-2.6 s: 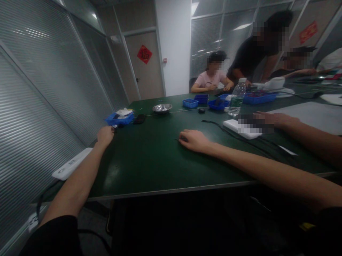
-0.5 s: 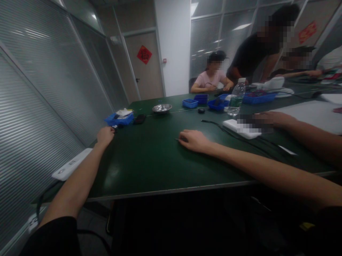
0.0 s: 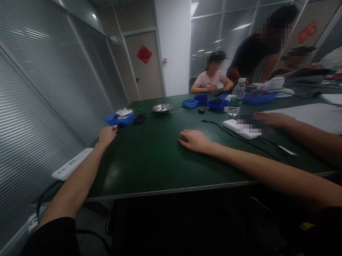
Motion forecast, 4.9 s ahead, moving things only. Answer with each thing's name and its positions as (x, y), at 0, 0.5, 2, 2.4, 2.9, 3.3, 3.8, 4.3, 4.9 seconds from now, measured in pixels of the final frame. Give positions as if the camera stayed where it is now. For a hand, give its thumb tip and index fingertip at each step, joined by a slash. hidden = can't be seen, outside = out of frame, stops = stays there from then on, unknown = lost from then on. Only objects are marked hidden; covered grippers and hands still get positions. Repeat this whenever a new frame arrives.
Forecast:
small black plastic part: (116, 131) (144, 133) (166, 139) (167, 140) stops
left hand: (117, 132)/(117, 131) (145, 133)/(146, 132) (165, 141)/(170, 137) (166, 142)/(170, 137) (166, 142)/(171, 138) (167, 143)/(171, 139) stops
right hand: (180, 142)/(181, 141) (181, 142)/(182, 141) (179, 143)/(178, 140) (179, 144)/(177, 140) (178, 144)/(177, 141) (178, 144)/(177, 141) (178, 143)/(176, 142) stops

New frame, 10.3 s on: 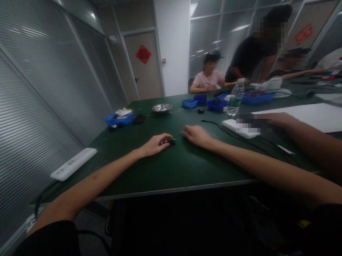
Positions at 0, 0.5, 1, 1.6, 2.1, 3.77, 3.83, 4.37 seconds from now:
small black plastic part: (169, 142) (170, 142) (169, 142) (167, 142) (166, 141) (119, 127) stops
left hand: (170, 145)/(173, 138) (169, 145)/(175, 141) (169, 143)/(173, 141) (167, 145)/(173, 141) (167, 144)/(172, 141) (115, 134)/(118, 132) (115, 134)/(117, 132) (114, 132)/(115, 129)

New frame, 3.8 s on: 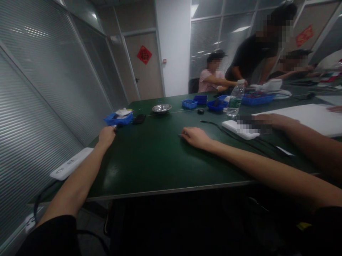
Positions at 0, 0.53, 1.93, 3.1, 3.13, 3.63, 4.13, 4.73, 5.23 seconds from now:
small black plastic part: hidden (112, 130) (114, 131) (115, 132) (115, 132) (117, 133) (117, 132) (121, 132) (144, 133)
left hand: (115, 133)/(117, 132) (114, 132)/(115, 129) (117, 133)/(117, 129) (119, 133)/(117, 131) (119, 133)/(117, 131) (120, 132)/(117, 132) (120, 134)/(118, 132) (123, 135)/(121, 132) (144, 135)/(145, 133)

